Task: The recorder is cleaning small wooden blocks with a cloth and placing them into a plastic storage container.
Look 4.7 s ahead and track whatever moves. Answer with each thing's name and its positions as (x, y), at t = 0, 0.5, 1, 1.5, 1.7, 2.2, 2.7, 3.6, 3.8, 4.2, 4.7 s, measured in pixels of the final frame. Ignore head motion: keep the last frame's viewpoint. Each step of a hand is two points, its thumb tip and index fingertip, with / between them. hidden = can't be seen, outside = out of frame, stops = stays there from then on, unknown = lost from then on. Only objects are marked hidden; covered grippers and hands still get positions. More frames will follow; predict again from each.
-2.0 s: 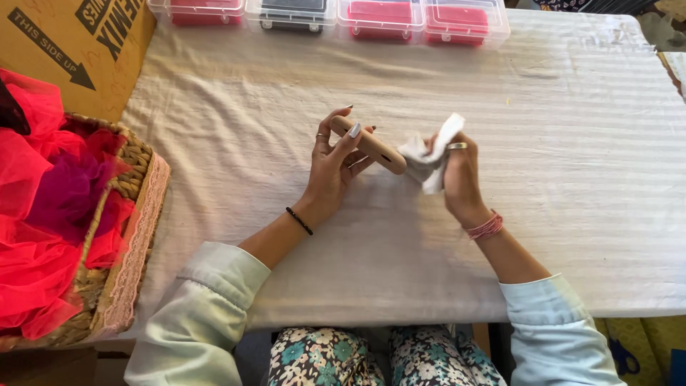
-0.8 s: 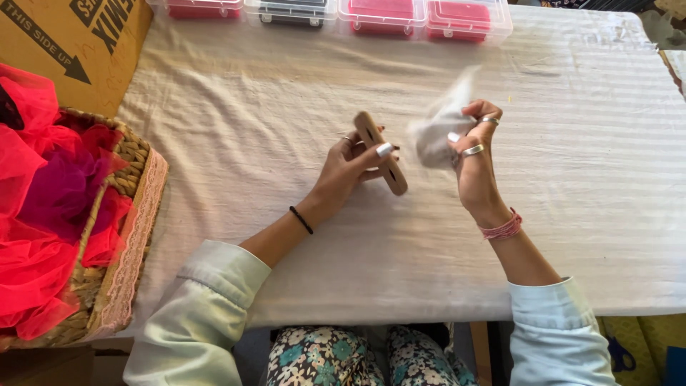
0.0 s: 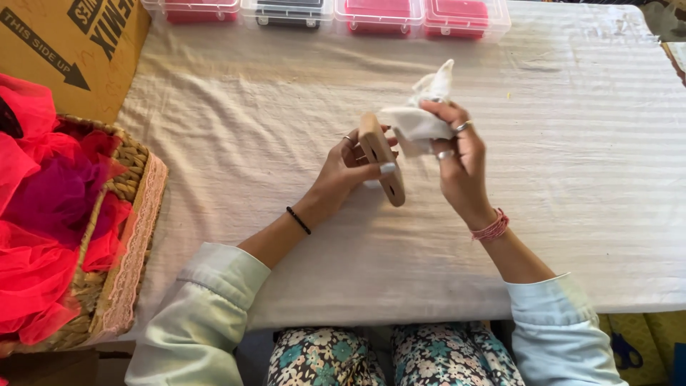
small wooden block: (382, 159) (368, 144) (381, 157) (394, 168) (396, 197) (350, 123) (348, 127) (395, 129) (403, 142) stops
white cleaning cloth: (421, 113) (403, 148) (395, 134) (428, 111) (399, 136) (393, 143) (489, 110) (492, 137) stops
black mesh fabric: (7, 118) (7, 118) (7, 118) (7, 118) (7, 118) (7, 118) (7, 118) (7, 118) (7, 118) (7, 118) outside
left hand: (386, 170)/(384, 128) (375, 155)/(361, 113) (390, 181)/(382, 124) (399, 195)/(393, 132) (402, 188)/(393, 132) (349, 118)/(363, 125) (351, 119)/(346, 104) (360, 133)/(327, 90) (351, 114)/(301, 56) outside (142, 38)/outside
right hand: (432, 129)/(428, 111) (423, 167)/(409, 154) (409, 164)/(393, 134) (453, 136)/(461, 98) (401, 166)/(402, 149) (393, 165)/(399, 145) (469, 135)/(497, 101) (400, 171)/(415, 115) (410, 174)/(424, 126) stops

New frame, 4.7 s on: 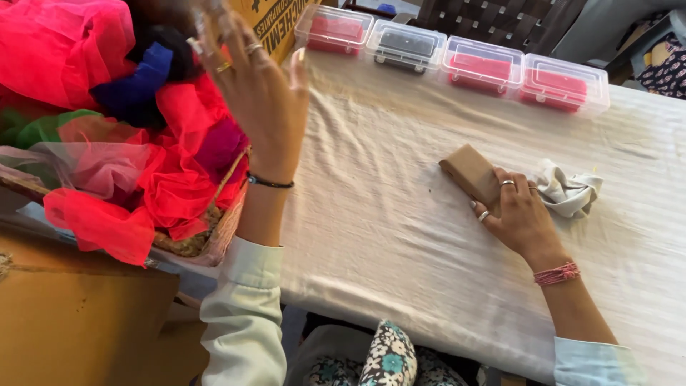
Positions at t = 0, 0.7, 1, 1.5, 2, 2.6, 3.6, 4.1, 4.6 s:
small wooden block: (473, 176) (487, 168) stops
black mesh fabric: (171, 32) (382, 129) (444, 145) (445, 150) (443, 149) (444, 149) (440, 146) stops
red mesh fabric: (193, 109) (278, 141) (334, 165) (250, 56) (197, 72) (221, 106) stops
left hand: (299, 58)/(227, 21) (467, 210)/(451, 207) (404, 197)/(422, 170) (257, 115)/(231, 88) (242, 110)/(223, 114) (241, 115)/(235, 134) unknown
right hand: (477, 208)/(499, 167) (461, 209)/(501, 153) (452, 220)/(447, 201) (448, 215)/(448, 203) stops

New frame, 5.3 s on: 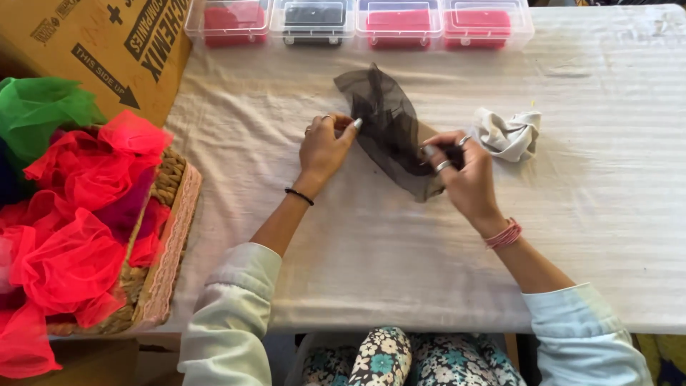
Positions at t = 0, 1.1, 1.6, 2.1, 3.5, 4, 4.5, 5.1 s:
black mesh fabric: (390, 131) (395, 123) (395, 124) (404, 121) (402, 123) (406, 125) (403, 123) (424, 119)
left hand: (357, 124)/(347, 125) (336, 115)/(335, 117) (336, 114)/(335, 117) (348, 96)/(351, 98) (439, 371)/(479, 348) unknown

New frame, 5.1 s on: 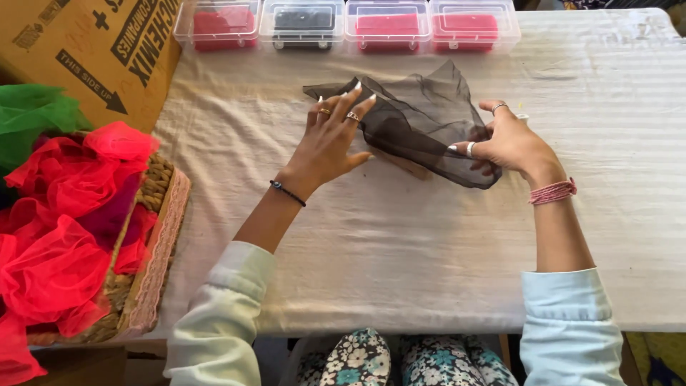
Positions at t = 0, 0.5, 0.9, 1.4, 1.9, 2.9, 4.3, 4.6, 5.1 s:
small wooden block: (407, 148) (407, 148) (407, 148) (407, 148) (407, 148) (410, 142) (361, 168) stops
black mesh fabric: (416, 123) (394, 153) (391, 174) (385, 167) (381, 146) (370, 147) (373, 132) (377, 130) (381, 134)
left hand: (371, 155)/(369, 100) (371, 235)/(354, 225) (379, 117)/(365, 94) (332, 98)/(320, 94) (328, 133)/(294, 125) (332, 220)/(341, 187) (340, 198)/(343, 190) (345, 150)/(340, 149) (348, 156)/(347, 136)
right hand: (456, 151)/(485, 105) (472, 117)/(480, 99) (456, 125)/(470, 108) (479, 106)/(487, 85) (467, 133)/(467, 135) (421, 174)/(450, 119) (377, 260)/(383, 205) (417, 170)/(413, 160) (430, 153)/(435, 152)

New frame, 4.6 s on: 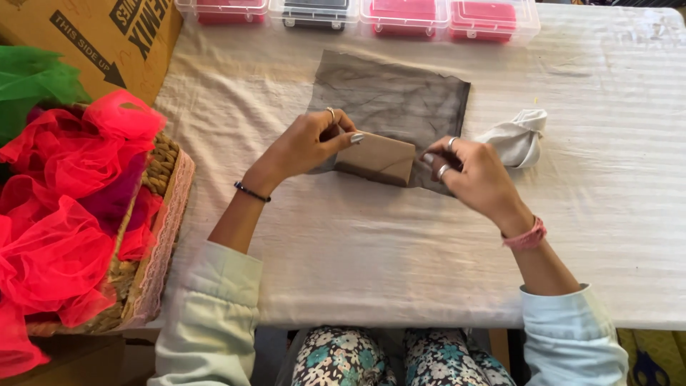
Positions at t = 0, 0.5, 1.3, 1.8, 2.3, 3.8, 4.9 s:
small wooden block: (376, 159) (376, 159) (376, 159) (376, 159) (376, 159) (384, 172) (387, 171)
black mesh fabric: (391, 120) (393, 124) (391, 129) (391, 131) (387, 130) (387, 134) (389, 150)
left hand: (356, 139)/(351, 138) (358, 146)/(357, 124) (354, 140)/(357, 134) (355, 138)/(356, 133) (354, 140)/(356, 135) (374, 198)/(383, 149) (376, 201)/(386, 151)
right hand: (430, 164)/(426, 154) (442, 147)/(446, 146) (460, 123)/(460, 130) (464, 120)/(474, 113) (396, 156)/(397, 144) (416, 150)/(413, 140) (401, 140)/(414, 123)

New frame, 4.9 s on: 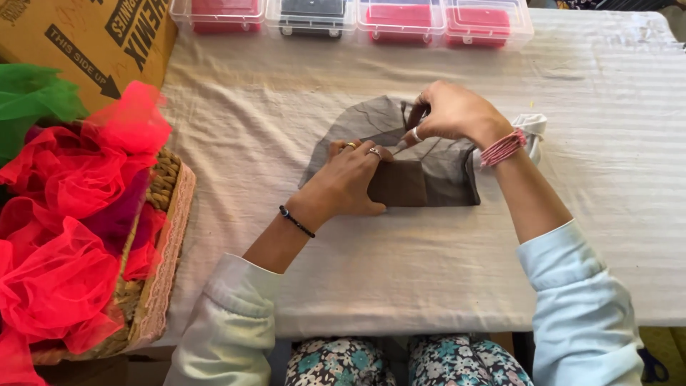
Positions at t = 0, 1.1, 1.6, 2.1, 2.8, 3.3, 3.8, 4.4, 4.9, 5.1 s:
small wooden block: (392, 183) (384, 185) (383, 185) (384, 181) (388, 188) (389, 184) (394, 184) (400, 169) (394, 165) (395, 164)
black mesh fabric: (391, 159) (394, 169) (383, 169) (381, 180) (388, 185) (389, 181) (390, 181) (392, 168) stops
left hand: (380, 211)/(388, 160) (379, 210)/(370, 139) (369, 142)/(362, 133) (327, 120)/(338, 103) (386, 218)/(387, 162) (375, 168)/(367, 158) (378, 213)/(385, 152) (383, 195)/(387, 143) (372, 181)/(378, 143) (374, 179)/(381, 148)
right hand: (403, 149)/(415, 130) (402, 194)/(418, 178) (402, 213)/(409, 183) (402, 206)/(411, 177) (406, 211)/(392, 173) (406, 205)/(401, 162) (412, 207)/(399, 167) (440, 171)/(426, 160) (405, 195)/(409, 152) (426, 183)/(408, 152)

